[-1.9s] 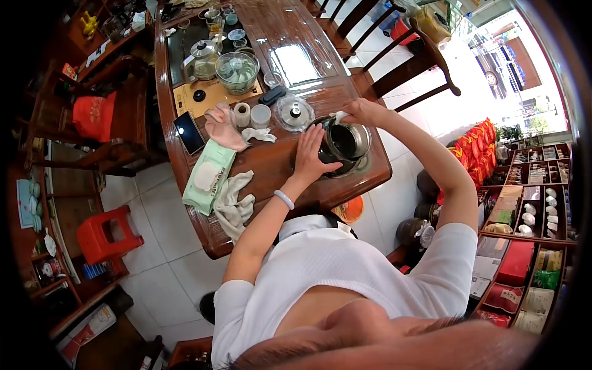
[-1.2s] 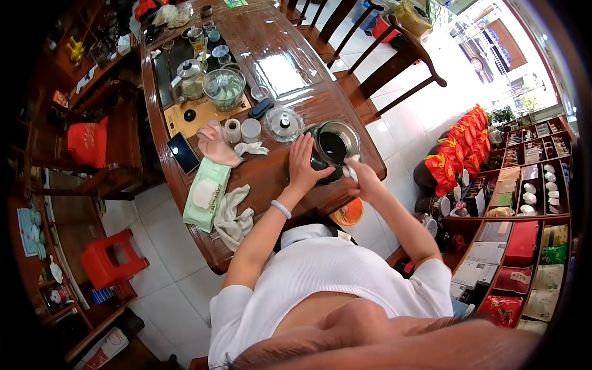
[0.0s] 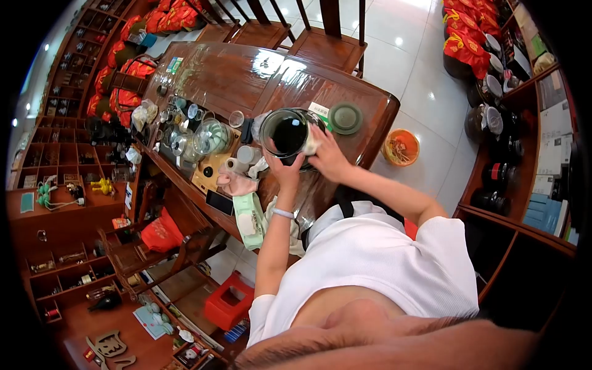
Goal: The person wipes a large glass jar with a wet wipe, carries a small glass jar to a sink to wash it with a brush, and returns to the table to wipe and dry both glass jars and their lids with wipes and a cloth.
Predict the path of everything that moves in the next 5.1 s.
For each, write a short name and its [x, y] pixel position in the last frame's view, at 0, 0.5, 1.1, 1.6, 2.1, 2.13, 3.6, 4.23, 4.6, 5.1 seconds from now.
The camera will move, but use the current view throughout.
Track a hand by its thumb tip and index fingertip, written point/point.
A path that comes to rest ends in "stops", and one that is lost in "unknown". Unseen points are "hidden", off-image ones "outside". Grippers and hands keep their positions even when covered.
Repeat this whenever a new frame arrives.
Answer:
white wet wipe: [310, 144] [309, 142] [283, 158] [263, 116] [262, 142] [263, 146] [284, 109] [311, 144] [296, 164] [279, 187]
left hand: [301, 155]/[273, 139] [288, 178]/[279, 173] [284, 161]/[282, 155] [261, 121]/[267, 117] [264, 141]/[269, 140] [264, 147]/[268, 146] [296, 157]/[261, 139] [285, 158]/[260, 143] [259, 216]/[257, 213] [272, 229]/[272, 225]
right hand: [312, 158]/[308, 136] [314, 147]/[311, 137] [316, 148]/[313, 135] [297, 129]/[293, 114] [302, 128]/[301, 110] [302, 128]/[301, 111] [286, 118]/[294, 111] [305, 121]/[310, 138] [311, 121]/[310, 118] [287, 186]/[277, 179]

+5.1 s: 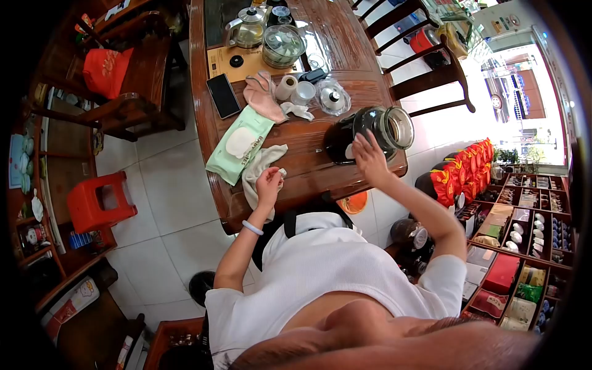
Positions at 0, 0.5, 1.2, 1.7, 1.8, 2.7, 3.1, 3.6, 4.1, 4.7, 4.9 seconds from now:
white wet wipe: [351, 151] [377, 149] [401, 148] [370, 111] [363, 104] [375, 124] [409, 163] [403, 173] [392, 184] [379, 197] [374, 201]
small greenish glass jar: [387, 151] [387, 151] [387, 151] [387, 151] [387, 151] [387, 151] [387, 151] [387, 151] [384, 150] [382, 167] [363, 193]
metal lid with plastic wrap: [332, 98] [332, 98] [335, 98] [328, 98] [333, 92] [348, 98] [395, 118] [399, 129] stops
left hand: [279, 172]/[280, 169] [297, 158]/[297, 156] [343, 102]/[345, 89] [332, 90]/[331, 84] [334, 87]/[332, 81] [345, 89]/[345, 82] [412, 116]/[412, 106] [414, 131]/[418, 123] [407, 132]/[409, 115] [372, 144]/[367, 127] [287, 198]/[286, 194]
right hand: [360, 158]/[357, 145] [394, 110]/[388, 107] [403, 146]/[399, 142] [351, 104]/[350, 106] [355, 96]/[354, 98] [381, 105]/[379, 99] [417, 149]/[416, 140] [408, 160]/[406, 157] [380, 166]/[391, 135] [383, 170]/[392, 150] [373, 188]/[365, 182]

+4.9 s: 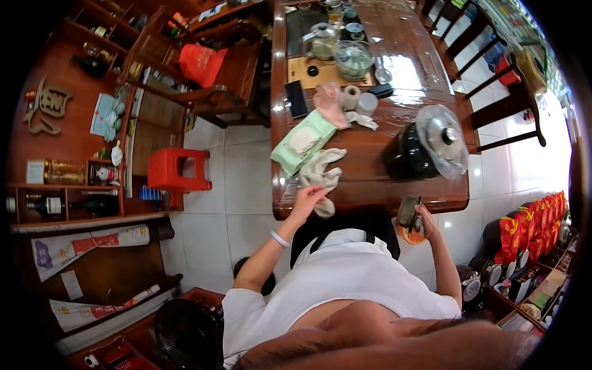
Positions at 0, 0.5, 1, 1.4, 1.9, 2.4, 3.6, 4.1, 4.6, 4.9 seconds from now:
white wet wipe: [417, 223] [292, 206] [186, 227] [156, 252] [114, 255] [95, 280] [99, 264] [107, 264] [98, 268] [97, 264]
small greenish glass jar: [409, 213] [272, 186] [174, 229] [146, 262] [124, 280] [123, 293] [107, 287] [109, 286] [104, 290] [101, 287]
brown wooden door: [111, 273] [111, 273] [111, 273] [111, 273] [111, 273] [111, 273] [87, 244] [86, 275] stops
left hand: [323, 191]/[325, 189] [246, 205]/[245, 200] [187, 236]/[163, 236] [150, 263]/[147, 270] [123, 285]/[125, 284] [122, 298]/[124, 298] [105, 291]/[107, 289] [109, 289]/[109, 287] [103, 293]/[104, 292] [100, 290]/[101, 288]
right hand: [417, 207]/[414, 202] [279, 164]/[270, 175] [167, 213]/[172, 228] [140, 250]/[154, 256] [109, 262]/[116, 262] [93, 286]/[95, 284] [98, 269]/[99, 267] [105, 262]/[106, 263] [96, 268]/[98, 267] [95, 263]/[96, 264]

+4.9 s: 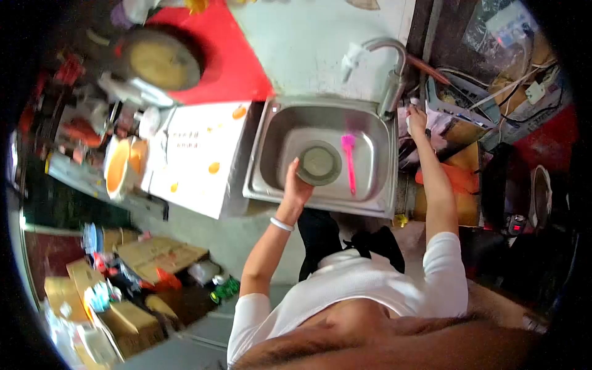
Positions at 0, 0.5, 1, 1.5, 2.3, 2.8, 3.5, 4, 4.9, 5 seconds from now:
small greenish glass jar: [317, 164] [333, 136] [338, 141] [341, 139] [345, 142] [343, 139] [347, 139] [341, 132] [331, 131] [332, 128]
pink scrub brush: [350, 159] [352, 153] [356, 155] [354, 163] [364, 152] [342, 153] [350, 140] [368, 145] [344, 157] [360, 147]
left hand: [296, 159]/[309, 155] [319, 120]/[331, 124] [333, 125]/[338, 134] [336, 125]/[341, 127] [338, 126]/[341, 128] [337, 124]/[339, 128] [340, 119]/[345, 121] [331, 116]/[341, 120] [326, 124]/[336, 126] [325, 115]/[336, 117]
right hand: [409, 104]/[406, 112] [346, 160]/[354, 160] [352, 159]/[356, 143] [354, 157]/[355, 148] [360, 146]/[361, 141] [342, 153]/[341, 143] [346, 141]/[348, 125] [364, 140]/[365, 133] [344, 153]/[345, 145] [356, 144]/[356, 138]

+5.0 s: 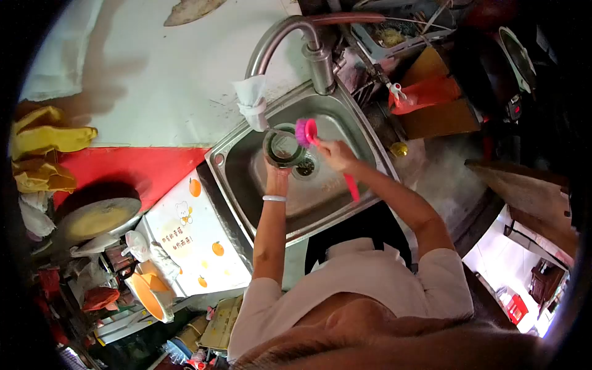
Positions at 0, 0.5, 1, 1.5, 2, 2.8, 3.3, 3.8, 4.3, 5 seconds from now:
small greenish glass jar: [284, 146] [297, 142] [289, 145] [278, 143] [278, 148] [270, 148] [299, 131] [291, 127] [284, 133] [287, 132]
pink scrub brush: [327, 153] [332, 160] [330, 154] [321, 159] [325, 161] [324, 157] [325, 178] [326, 163] [318, 151] [329, 152]
left hand: [268, 139]/[280, 132] [277, 133]/[283, 131] [277, 132]/[281, 143] [274, 130]/[273, 142] [268, 131]/[270, 146] [259, 135]/[262, 153] [280, 116]/[286, 120] [281, 116]/[284, 124] [276, 128]/[282, 132] [283, 126]/[287, 131]
right hand: [320, 149]/[315, 141] [326, 161]/[319, 150] [324, 153]/[317, 142] [317, 162]/[305, 151] [317, 162]/[308, 155] [315, 155]/[306, 145] [318, 172]/[314, 162] [321, 160]/[316, 145] [312, 150]/[306, 132] [323, 149]/[317, 130]

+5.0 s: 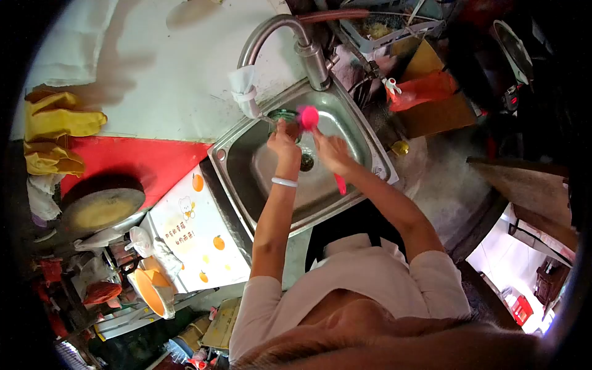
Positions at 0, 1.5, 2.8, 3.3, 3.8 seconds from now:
small greenish glass jar: [284, 126] [285, 137] [290, 145] [278, 152] [274, 149]
pink scrub brush: [324, 143] [325, 133] [301, 146] [329, 143] [317, 145]
left hand: [280, 120]/[284, 124] [288, 149]/[273, 132] [291, 154]/[282, 138] [269, 156]/[269, 140] [261, 151]/[270, 139]
right hand: [318, 141]/[312, 123] [308, 120]/[310, 132] [295, 143]/[289, 140] [320, 143]/[311, 136] [308, 143]/[304, 137]

